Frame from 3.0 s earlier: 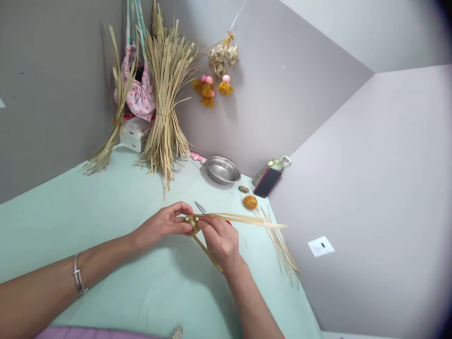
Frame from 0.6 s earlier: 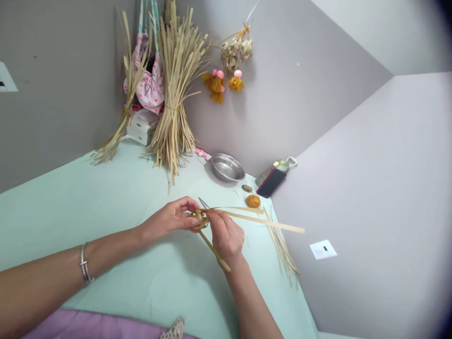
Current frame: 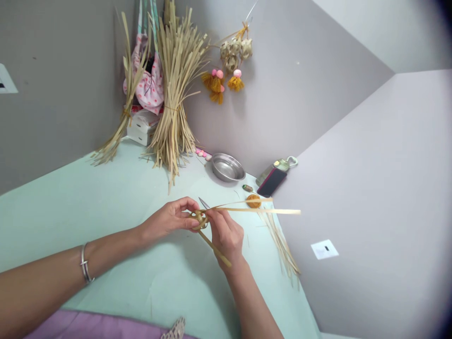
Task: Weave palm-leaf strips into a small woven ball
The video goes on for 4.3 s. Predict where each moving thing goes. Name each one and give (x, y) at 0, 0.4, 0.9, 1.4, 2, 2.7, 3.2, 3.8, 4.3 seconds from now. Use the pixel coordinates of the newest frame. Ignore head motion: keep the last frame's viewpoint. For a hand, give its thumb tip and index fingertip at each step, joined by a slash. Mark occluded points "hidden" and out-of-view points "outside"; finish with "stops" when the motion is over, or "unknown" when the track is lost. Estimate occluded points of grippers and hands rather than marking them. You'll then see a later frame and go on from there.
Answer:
small woven palm-leaf ball with loose strip ends: (200, 220) (200, 217) (197, 209) (199, 209) (200, 211) (201, 211) (200, 214) (195, 212) (200, 214)
left hand: (200, 222)/(200, 214) (200, 219)/(198, 211) (196, 214)/(196, 202) (193, 198)/(201, 194) (197, 205)/(205, 203) (197, 205)/(204, 202) (198, 208)/(205, 207) (194, 202)/(199, 211) (198, 207)/(200, 212)
right hand: (210, 217)/(204, 212) (211, 212)/(203, 211) (204, 216)/(202, 218) (201, 220)/(199, 219) (200, 220)/(198, 222) (201, 218)/(198, 220) (202, 220)/(200, 226) (214, 215)/(210, 210) (203, 219)/(201, 220)

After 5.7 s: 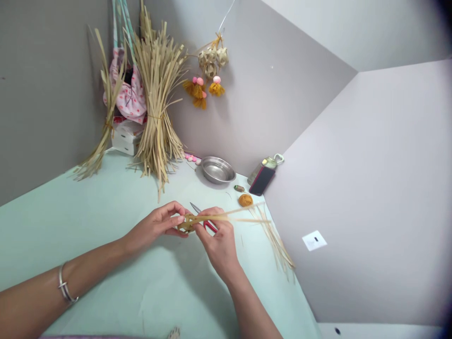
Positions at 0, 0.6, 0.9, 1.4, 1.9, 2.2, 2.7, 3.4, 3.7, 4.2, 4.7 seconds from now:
small woven palm-leaf ball with loose strip ends: (187, 223) (188, 226) (187, 228) (187, 231) (184, 233) (183, 236) (184, 232) (183, 233) (186, 222) (186, 217) (190, 227)
left hand: (186, 215)/(185, 221) (186, 217)/(183, 224) (186, 217)/(184, 226) (187, 218)/(192, 221) (188, 220)/(189, 225) (188, 222)/(187, 229) (187, 216)/(190, 223) (187, 217)/(188, 225) (188, 216)/(195, 212) (183, 208)/(193, 211) (188, 217)/(201, 219)
right hand: (196, 222)/(196, 221) (199, 220)/(193, 226) (198, 221)/(191, 224) (195, 225)/(188, 226) (193, 225)/(187, 228) (189, 228)/(183, 231) (194, 223)/(187, 222) (181, 240)/(179, 227) (189, 230)/(189, 210) (229, 208)/(223, 208) (200, 219)/(194, 219)

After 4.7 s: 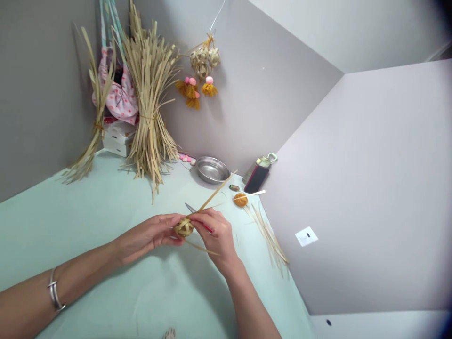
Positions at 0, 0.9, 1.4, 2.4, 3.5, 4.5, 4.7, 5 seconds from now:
small woven palm-leaf ball with loose strip ends: (184, 227) (183, 227) (185, 229) (185, 230) (188, 215) (182, 219) stops
left hand: (181, 217)/(194, 219) (182, 220)/(195, 217) (183, 223)/(195, 218) (182, 224)/(195, 219) (176, 210)/(177, 220) (176, 224)/(186, 210) (173, 218)/(179, 206) (177, 220)/(179, 214)
right hand: (193, 219)/(187, 219) (194, 219)/(189, 218) (192, 222)/(186, 222) (192, 222)/(186, 225) (193, 215)/(186, 209) (185, 225)/(185, 208) (182, 224)/(190, 206) (181, 226)/(187, 207)

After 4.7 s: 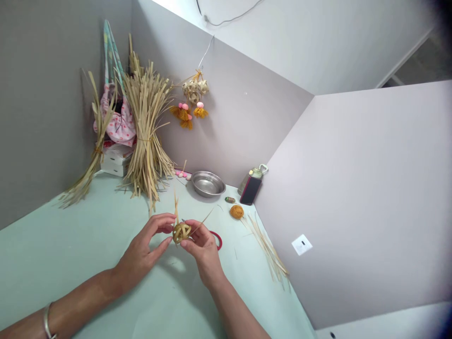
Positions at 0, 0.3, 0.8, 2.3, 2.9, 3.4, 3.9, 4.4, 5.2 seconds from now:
left hand: (171, 236)/(176, 224) (174, 238)/(176, 232) (176, 236)/(175, 224) (176, 237)/(179, 230) (175, 233)/(181, 229) (177, 239)/(179, 235) (177, 238)/(177, 233) (181, 242)/(184, 224) (175, 227)/(179, 225)
right hand: (180, 242)/(186, 223) (179, 244)/(184, 225) (176, 244)/(183, 227) (179, 242)/(185, 228) (191, 234)/(185, 234) (186, 238)/(189, 237) (185, 239)/(187, 232) (189, 233)/(196, 233) (185, 243)/(183, 240)

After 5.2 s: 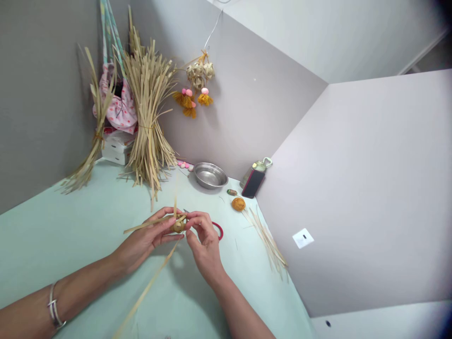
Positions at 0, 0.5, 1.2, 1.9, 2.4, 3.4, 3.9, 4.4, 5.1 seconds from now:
small woven palm-leaf ball with loose strip ends: (179, 223) (179, 222) (182, 225) (178, 223) (178, 225) (179, 228) (178, 229) (180, 230) (185, 238)
left hand: (177, 216)/(182, 214) (180, 223)/(182, 214) (182, 233)/(185, 217) (179, 230)/(180, 211) (180, 233)/(182, 213) (180, 236)/(183, 217) (181, 235)/(183, 220) (182, 239)/(181, 219) (183, 241)/(192, 231)
right hand: (187, 232)/(186, 229) (184, 228)/(186, 219) (194, 226)/(193, 226) (188, 252)/(190, 259) (190, 246)/(192, 255) (190, 244)/(192, 253) (191, 241)/(195, 250) (192, 234)/(193, 243) (194, 228)/(189, 228)

